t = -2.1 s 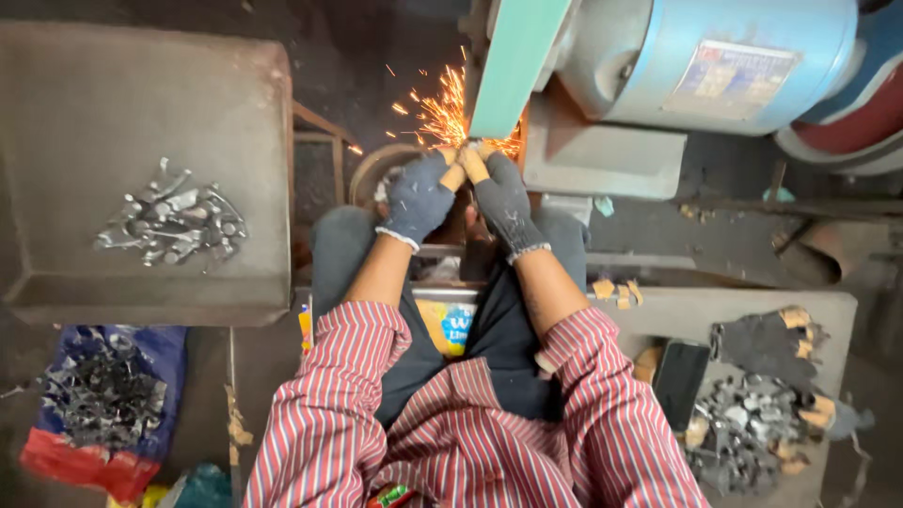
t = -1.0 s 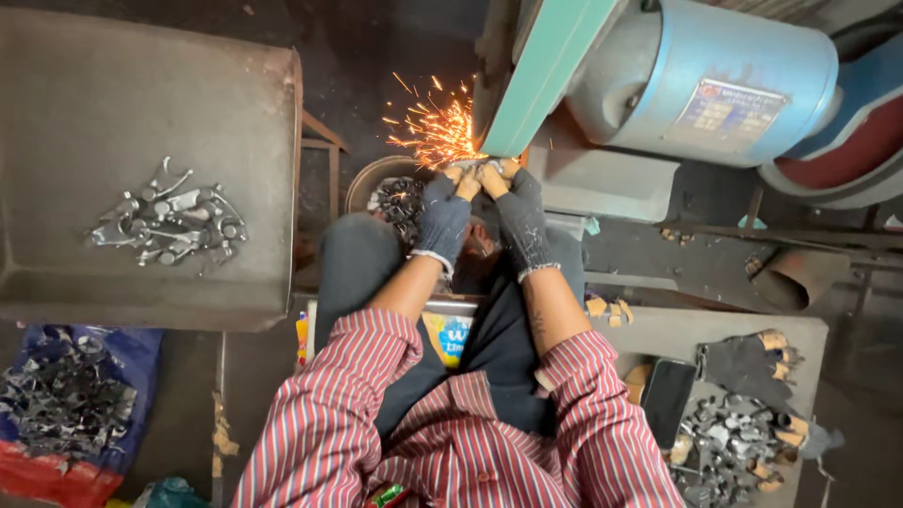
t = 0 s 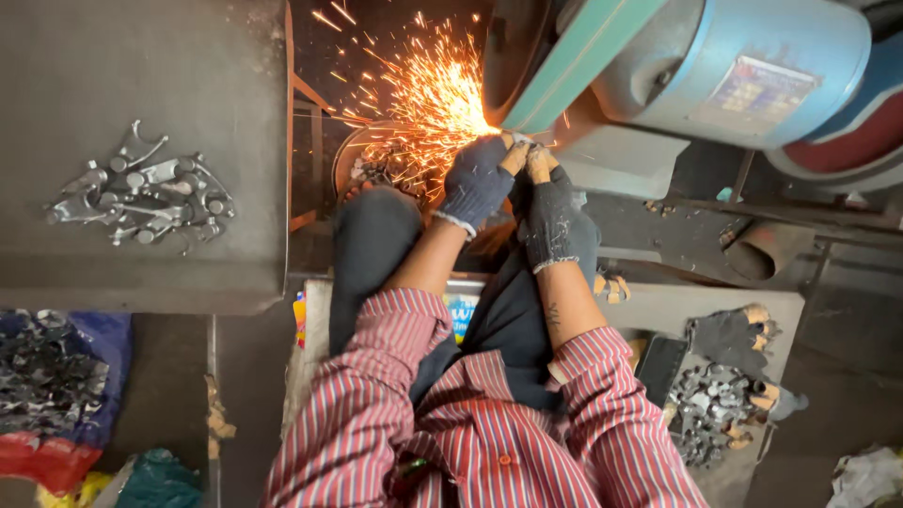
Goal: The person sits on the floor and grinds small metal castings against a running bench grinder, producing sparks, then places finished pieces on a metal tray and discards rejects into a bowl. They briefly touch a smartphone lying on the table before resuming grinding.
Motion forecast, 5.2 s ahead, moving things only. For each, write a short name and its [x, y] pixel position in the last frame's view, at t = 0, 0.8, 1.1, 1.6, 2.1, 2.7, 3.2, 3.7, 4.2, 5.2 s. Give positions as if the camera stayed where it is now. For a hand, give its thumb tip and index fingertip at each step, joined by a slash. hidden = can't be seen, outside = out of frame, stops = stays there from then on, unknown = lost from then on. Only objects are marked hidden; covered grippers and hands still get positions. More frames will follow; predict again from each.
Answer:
small forked metal casting: [525, 141] [526, 354] [512, 288] [510, 179] [496, 156] [499, 238] [488, 142] [497, 187] [488, 134] hidden
left hand: [529, 143]/[522, 139] [504, 351]/[513, 325] [498, 306]/[508, 288] [512, 219]/[521, 187] [500, 180]/[508, 153] [518, 269]/[524, 221] [485, 161]/[496, 155] [502, 222]/[508, 173] [489, 144]/[485, 145] [145, 134]/[115, 112]
right hand: [542, 149]/[525, 144] [510, 383]/[549, 352] [507, 308]/[510, 271] [496, 214]/[510, 160] [484, 145]/[476, 137] [513, 229]/[489, 206] [479, 161]/[477, 148] [511, 175]/[496, 162] [491, 140]/[479, 145] [434, 237]/[439, 210]

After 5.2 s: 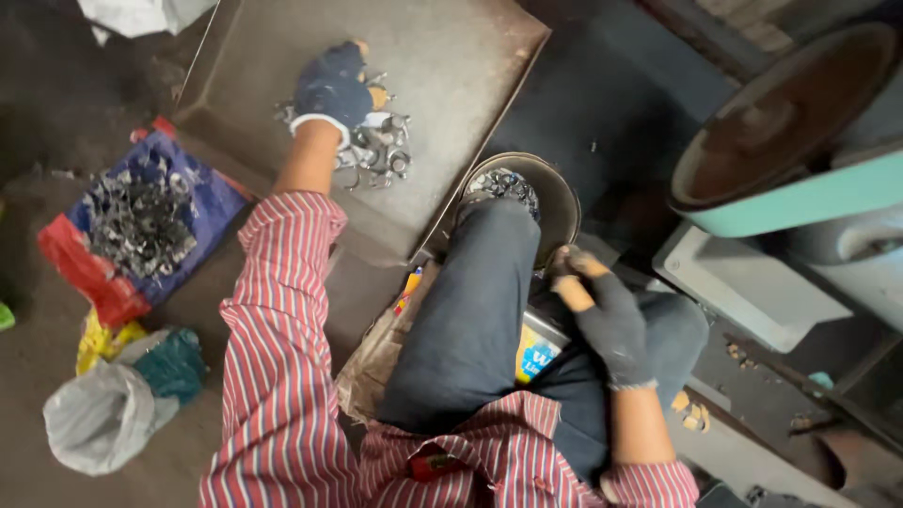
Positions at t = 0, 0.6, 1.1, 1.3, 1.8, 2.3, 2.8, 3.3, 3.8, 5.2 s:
small forked metal casting: hidden [617, 298] [666, 252] [639, 238] [631, 274] hidden hidden hidden hidden hidden
small forked metal casting: hidden hidden hidden hidden hidden [399, 128] [597, 287] [652, 241] [656, 226] [651, 220]
left hand: [371, 87]/[360, 62] [590, 321]/[621, 267] [671, 279]/[681, 262] [647, 234]/[655, 234] [632, 314]/[657, 275] [400, 140]/[397, 96] [604, 306]/[605, 248] [638, 252]/[639, 236] [651, 225]/[650, 219] [649, 232]/[648, 220]
right hand: [565, 281]/[576, 260] [601, 309]/[600, 287] [641, 269]/[659, 233] [622, 249]/[638, 223] [644, 270]/[626, 256] [554, 276]/[567, 253] [578, 297]/[598, 262] [664, 254]/[632, 240] [657, 240]/[652, 235] [658, 230]/[657, 231]

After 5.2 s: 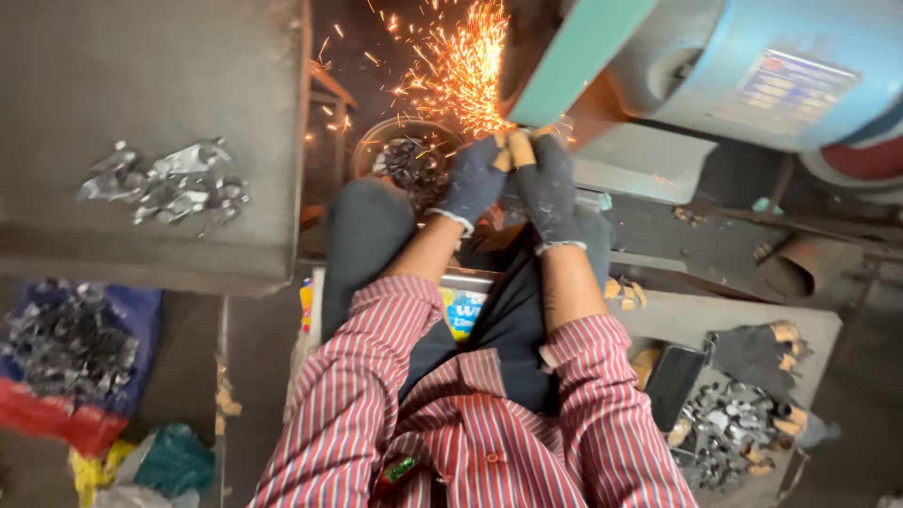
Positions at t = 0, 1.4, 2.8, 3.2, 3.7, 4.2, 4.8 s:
small forked metal casting: [508, 133] [522, 132] [522, 272] [527, 290] [519, 276] [508, 145] [517, 201]
left hand: [510, 145]/[507, 134] [519, 134]/[516, 135] [538, 330]/[548, 276] [536, 343]/[531, 305] [542, 326]/[552, 276] [516, 155]/[527, 150] [507, 218]/[518, 165]
right hand: [516, 140]/[520, 141] [534, 136]/[522, 131] [577, 289]/[541, 233] [557, 285]/[507, 242] [538, 271]/[508, 219] [491, 164]/[493, 142] [501, 235]/[530, 184]

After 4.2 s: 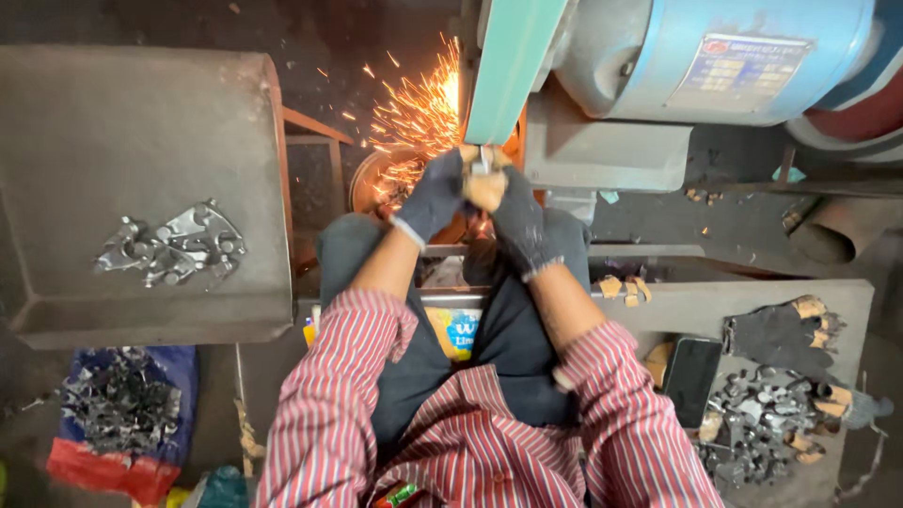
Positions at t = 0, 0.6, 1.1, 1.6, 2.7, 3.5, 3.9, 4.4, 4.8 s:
small forked metal casting: [483, 161] [493, 215] [495, 205] [479, 184] [510, 157] hidden hidden hidden hidden
left hand: [492, 170]/[503, 163] [489, 233]/[489, 181] [500, 248]/[508, 211] [471, 184]/[475, 159] [506, 183]/[499, 161] [460, 268]/[453, 232] [473, 300]/[465, 263] [470, 294]/[462, 259] [474, 296]/[470, 264]
right hand: [467, 182]/[467, 161] [481, 252]/[505, 197] [502, 220]/[496, 192] [478, 182]/[462, 172] [523, 166]/[518, 155] [601, 385]/[633, 359] [646, 445]/[681, 431] [656, 404]/[716, 380] [652, 436]/[701, 409]

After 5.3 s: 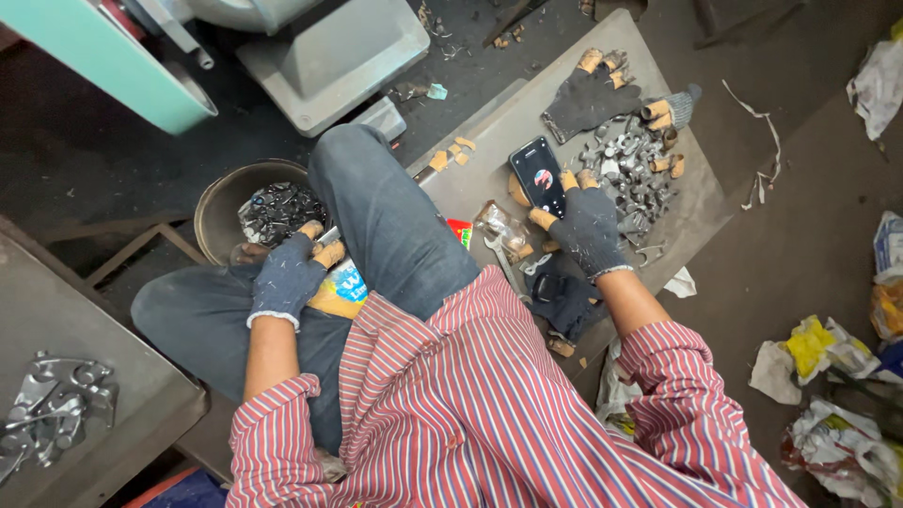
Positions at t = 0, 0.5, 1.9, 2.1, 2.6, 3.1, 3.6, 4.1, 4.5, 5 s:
small forked metal casting: hidden hidden hidden hidden [17, 318] [307, 253] [265, 226] [289, 217] [223, 145] [238, 148]
left hand: [337, 249]/[317, 227] [274, 241]/[250, 220] [76, 348]/[44, 351] [73, 349]/[40, 351] [66, 308]/[15, 303] [305, 270]/[264, 249] [275, 251]/[252, 235] [325, 247]/[275, 204] [257, 164]/[240, 141] [262, 169]/[221, 122]
right hand: [534, 215]/[566, 174] [322, 275]/[308, 234] [509, 197]/[563, 132] [511, 196]/[564, 131] [399, 252]/[404, 197] [287, 225]/[292, 238] [285, 229]/[254, 192] [305, 236]/[302, 245] [245, 185]/[224, 154] [248, 167]/[224, 134]

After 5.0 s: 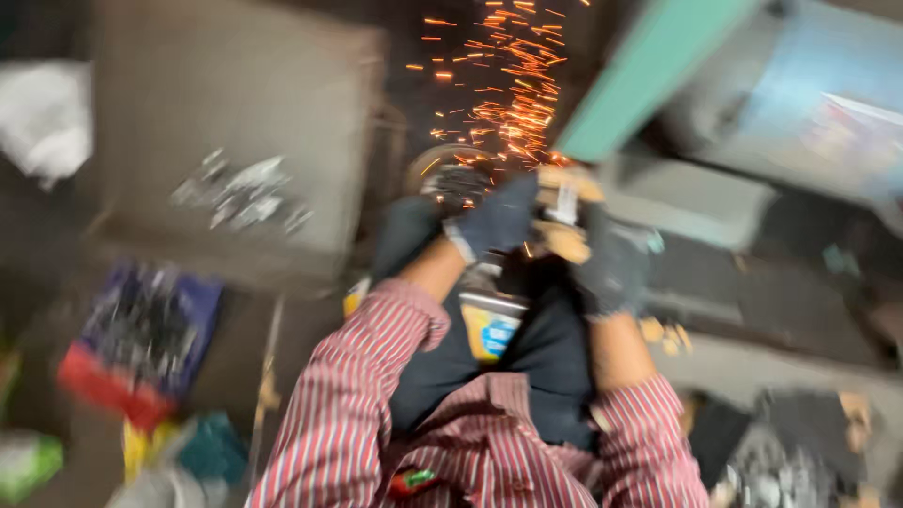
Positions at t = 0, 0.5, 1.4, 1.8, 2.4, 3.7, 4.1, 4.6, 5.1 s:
small forked metal casting: hidden hidden [538, 279] [545, 286] [552, 276] [553, 184] [582, 170] [605, 165] hidden
small forked metal casting: hidden hidden [286, 156] [286, 156] [286, 156] [286, 156] [286, 156] [286, 156] [434, 183]
left hand: [563, 231]/[576, 177] [251, 180]/[217, 164] [538, 305]/[548, 257] [535, 300]/[550, 251] [553, 309]/[566, 256] [543, 197]/[547, 182] [574, 183]/[566, 176] [552, 180]/[543, 172] [418, 185]/[418, 158]
right hand: [556, 220]/[564, 182] [481, 273]/[491, 238] [520, 302]/[528, 269] [524, 306]/[534, 268] [557, 306]/[548, 244] [556, 193]/[551, 190] [592, 187]/[583, 181] [626, 166]/[612, 159] [485, 243]/[487, 211]

